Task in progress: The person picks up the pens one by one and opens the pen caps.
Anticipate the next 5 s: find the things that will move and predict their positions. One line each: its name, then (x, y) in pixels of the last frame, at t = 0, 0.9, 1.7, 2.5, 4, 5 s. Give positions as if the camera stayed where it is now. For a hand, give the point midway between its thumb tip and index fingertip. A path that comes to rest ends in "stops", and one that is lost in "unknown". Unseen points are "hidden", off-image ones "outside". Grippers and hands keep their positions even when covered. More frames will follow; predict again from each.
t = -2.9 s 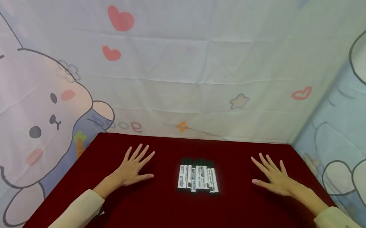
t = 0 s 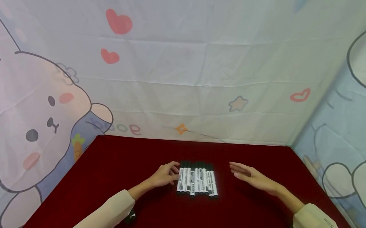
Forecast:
white marker pen: (180, 180) (178, 180) (171, 178) (179, 176) (190, 178) (192, 177)
black pen cap: (182, 164) (181, 165) (180, 166) (192, 171) (206, 179) (207, 179)
left hand: (179, 167) (179, 171) (174, 170) (179, 171) (191, 173) (194, 175)
right hand: (229, 165) (227, 169) (227, 169) (223, 170) (202, 175) (202, 176)

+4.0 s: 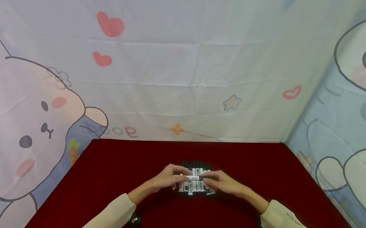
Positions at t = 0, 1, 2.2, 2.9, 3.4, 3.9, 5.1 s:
white marker pen: (188, 178) (189, 177) (191, 177) (190, 177) (189, 177) (162, 169) (164, 174)
black pen cap: (203, 178) (204, 178) (206, 178) (204, 176) (205, 177) (238, 163) (229, 169)
left hand: (188, 173) (191, 174) (192, 174) (193, 173) (192, 174) (164, 165) (169, 168)
right hand: (199, 174) (199, 176) (200, 175) (200, 176) (200, 176) (230, 162) (224, 166)

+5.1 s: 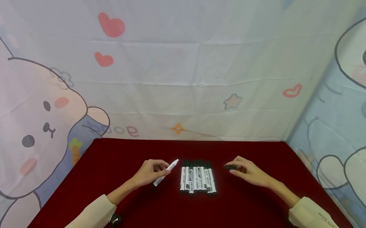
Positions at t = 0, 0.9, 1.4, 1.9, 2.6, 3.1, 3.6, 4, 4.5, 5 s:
white marker pen: (165, 173) (165, 168) (159, 162) (157, 157) (155, 157) (155, 159) stops
black pen cap: (229, 168) (228, 173) (227, 176) (227, 176) (226, 178) (225, 178) (227, 178) (226, 178) (228, 177) (228, 175)
left hand: (170, 167) (168, 162) (162, 156) (160, 152) (157, 152) (157, 154) (156, 152) (157, 153) (163, 158) (173, 164)
right hand: (225, 165) (224, 171) (224, 174) (223, 173) (221, 175) (221, 176) (222, 176) (223, 176) (224, 175) (225, 173)

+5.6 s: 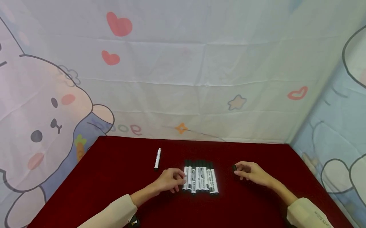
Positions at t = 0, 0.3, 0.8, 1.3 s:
black pen cap: (234, 168) (236, 165) (240, 157) (240, 150)
right hand: (230, 167) (232, 163) (235, 154) (235, 147)

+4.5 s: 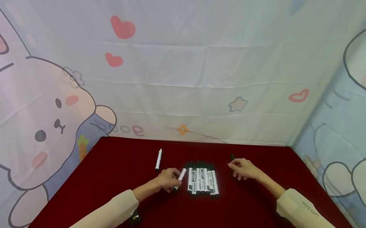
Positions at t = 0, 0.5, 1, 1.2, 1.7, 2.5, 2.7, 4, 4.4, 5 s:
white marker pen: (180, 180) (174, 173) (173, 169) (177, 169) (188, 170) (192, 171) (194, 173) (194, 179) (194, 176) (185, 173)
black pen cap: (186, 165) (187, 166) (189, 170) (193, 170) (205, 173) (208, 172) (210, 174) (208, 180) (209, 177) (223, 174)
left hand: (179, 176) (172, 170) (170, 164) (173, 163) (183, 164) (186, 165) (188, 166) (195, 177) (196, 174) unknown
right hand: (225, 162) (223, 165) (222, 166) (220, 166) (211, 169) (208, 169) (207, 171) (204, 178) (205, 175) unknown

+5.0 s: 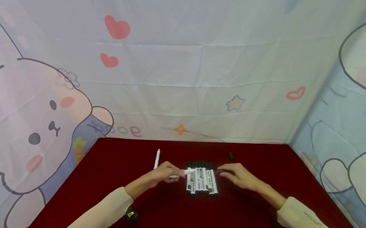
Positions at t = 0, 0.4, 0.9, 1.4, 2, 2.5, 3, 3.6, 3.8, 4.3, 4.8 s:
white marker pen: (183, 173) (178, 171) (176, 171) (171, 171) (164, 160) (155, 154) (152, 155) (153, 156) (153, 157) stops
black pen cap: (221, 173) (230, 171) (227, 171) (226, 171) (225, 171) (224, 175) (224, 177) (225, 179) stops

